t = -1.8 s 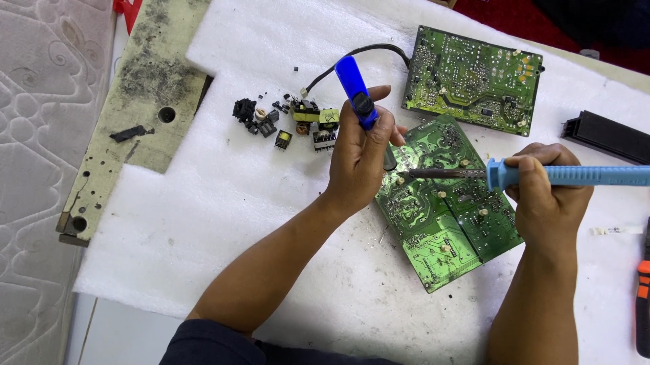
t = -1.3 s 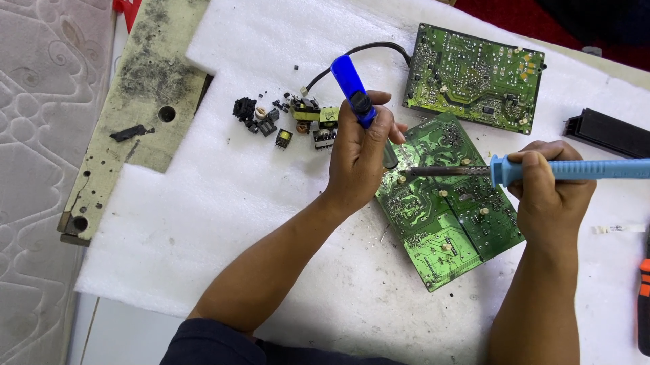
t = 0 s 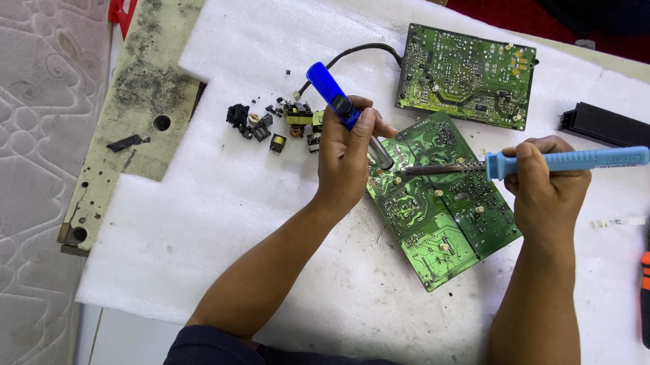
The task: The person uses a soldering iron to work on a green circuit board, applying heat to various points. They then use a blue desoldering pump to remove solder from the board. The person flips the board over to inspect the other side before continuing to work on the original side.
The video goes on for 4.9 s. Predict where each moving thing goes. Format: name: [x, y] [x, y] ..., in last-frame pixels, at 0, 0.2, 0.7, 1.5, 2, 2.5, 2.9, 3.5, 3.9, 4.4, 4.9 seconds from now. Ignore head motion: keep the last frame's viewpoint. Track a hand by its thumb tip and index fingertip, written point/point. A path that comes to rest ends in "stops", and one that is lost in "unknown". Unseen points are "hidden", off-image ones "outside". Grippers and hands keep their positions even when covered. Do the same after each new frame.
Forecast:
light blue soldering iron: [505, 165] [506, 164] [553, 156] [518, 157] [517, 157] [516, 158] [510, 152] [446, 162] [449, 171] [518, 167] [514, 163]
blue and silver desoldering pump: [351, 119] [354, 120] [403, 135] [307, 123] [305, 111] [320, 100] [308, 108] [339, 136] [288, 111] [307, 105] [329, 111]
left hand: [367, 116]/[369, 104] [368, 117]/[371, 106] [421, 146]/[428, 128] [258, 76]/[318, 138] [293, 84]/[313, 68] [332, 82]/[339, 78] [312, 84]/[317, 71] [327, 117]/[333, 100] [292, 94]/[287, 72] [323, 100]/[316, 76] [347, 108]/[340, 88]
right hand: [522, 142]/[511, 157] [523, 141]/[513, 157] [591, 135]/[575, 152] [544, 133]/[527, 150] [544, 133]/[524, 149] [542, 133]/[520, 149] [537, 148]/[525, 133] [417, 193]/[442, 165] [428, 196]/[444, 177] [562, 153]/[525, 158] [532, 144]/[527, 158]

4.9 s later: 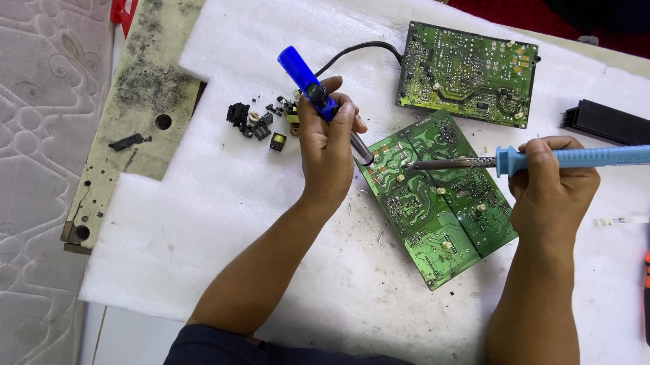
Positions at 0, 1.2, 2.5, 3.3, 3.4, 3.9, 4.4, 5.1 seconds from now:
light blue soldering iron: [515, 161] [499, 171] [499, 173] [518, 167] [551, 164] [516, 160] stops
blue and silver desoldering pump: [328, 109] [340, 111] [351, 120] [366, 126] [397, 138] [317, 130] [306, 110] [342, 105]
left hand: [346, 107]/[339, 87] [358, 106]/[350, 80] [367, 119]/[363, 91] [383, 128]/[383, 98] [417, 148]/[419, 131] [271, 99]/[334, 151] [296, 93]/[315, 75] [359, 96]/[366, 89]
right hand: [534, 141]/[529, 155] [507, 151]/[519, 157] [502, 162]/[513, 164] [529, 147]/[537, 160] [568, 144]/[580, 160] [531, 141]/[536, 156] [526, 138]/[524, 154] [526, 136]/[524, 152]

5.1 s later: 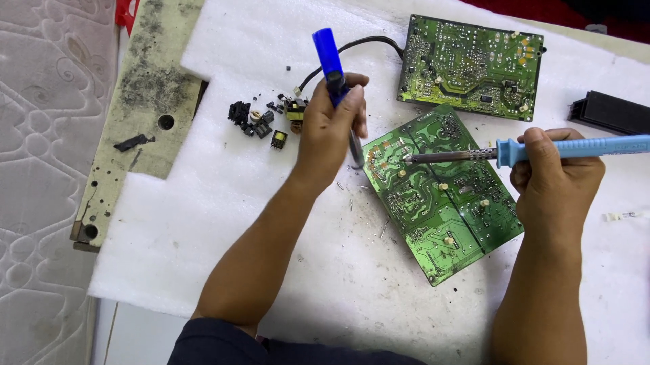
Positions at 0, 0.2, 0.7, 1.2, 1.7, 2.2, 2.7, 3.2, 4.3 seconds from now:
light blue soldering iron: [515, 152] [514, 151] [511, 153] [510, 153] [503, 159] [497, 163] [494, 164] [492, 165] [490, 170]
blue and silver desoldering pump: [341, 100] [329, 101] [329, 104] [334, 106] [339, 105] [337, 103] [340, 105] [343, 108] [347, 110]
left hand: [358, 92]/[365, 84] [348, 92]/[350, 76] [356, 103]/[345, 78] [362, 108]/[350, 80] [360, 103]/[355, 75] [355, 101]/[343, 65] [357, 103]/[347, 69] [361, 107]/[351, 72] [363, 109]/[354, 74]
right hand: [530, 129]/[528, 145] [530, 128]/[527, 145] [525, 130]/[525, 147] [525, 131]/[523, 147] [515, 138]/[523, 154] [506, 143]/[520, 154] [501, 149]/[513, 156] [498, 151]/[512, 156] [495, 158]/[509, 162]

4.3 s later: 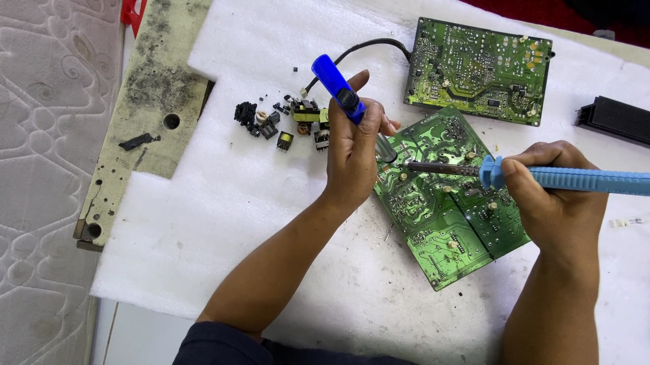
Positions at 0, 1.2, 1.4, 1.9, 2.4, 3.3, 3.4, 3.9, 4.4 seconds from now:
light blue soldering iron: [500, 174] [503, 173] [503, 173] [572, 160] [547, 162] [539, 161] [539, 162] [495, 158] [450, 226]
blue and silver desoldering pump: [356, 113] [358, 113] [359, 113] [410, 125] [308, 117] [366, 102] [360, 98] [323, 90] [347, 135]
left hand: [374, 111]/[364, 76] [373, 111]/[367, 77] [375, 111]/[369, 77] [429, 138]/[436, 119] [280, 73]/[327, 130] [393, 104]/[388, 80] [390, 103]/[383, 74] [335, 96]/[322, 56] [364, 149]/[343, 125]
right hand: [505, 163]/[519, 167] [508, 162]/[521, 163] [509, 162]/[522, 165] [597, 142]/[602, 159] [566, 140]/[572, 157] [557, 139]/[564, 155] [555, 141]/[562, 157] [469, 174]/[479, 167] [419, 254]/[431, 230]

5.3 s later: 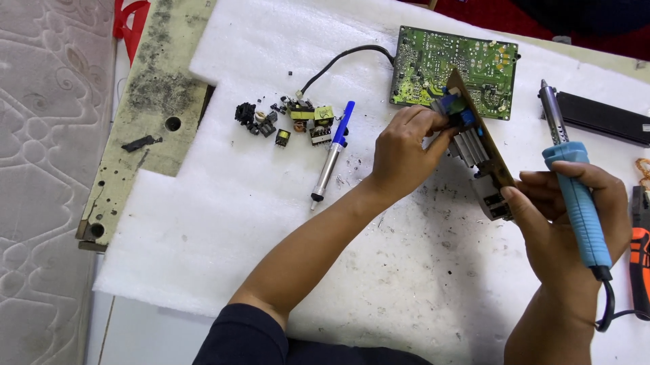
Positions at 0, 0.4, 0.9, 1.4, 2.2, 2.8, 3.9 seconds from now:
light blue soldering iron: [568, 164] [561, 166] [550, 179] [593, 166] [553, 139] [547, 121] [545, 126]
green circuit board without cable: [479, 145] [467, 147] [460, 152] [449, 176] [447, 177] [444, 177] [441, 178]
left hand: [452, 129]/[444, 126] [441, 133]/[434, 126] [433, 138]/[426, 128] [412, 147]/[403, 147] [407, 150]/[399, 149] [409, 151]/[404, 148] [404, 147]/[398, 143]
right hand: [504, 190]/[562, 169] [498, 189]/[555, 170] [486, 204]/[544, 185] outside/[608, 156] [631, 112]/[553, 127] [593, 81]/[558, 110] [595, 92]/[552, 118]

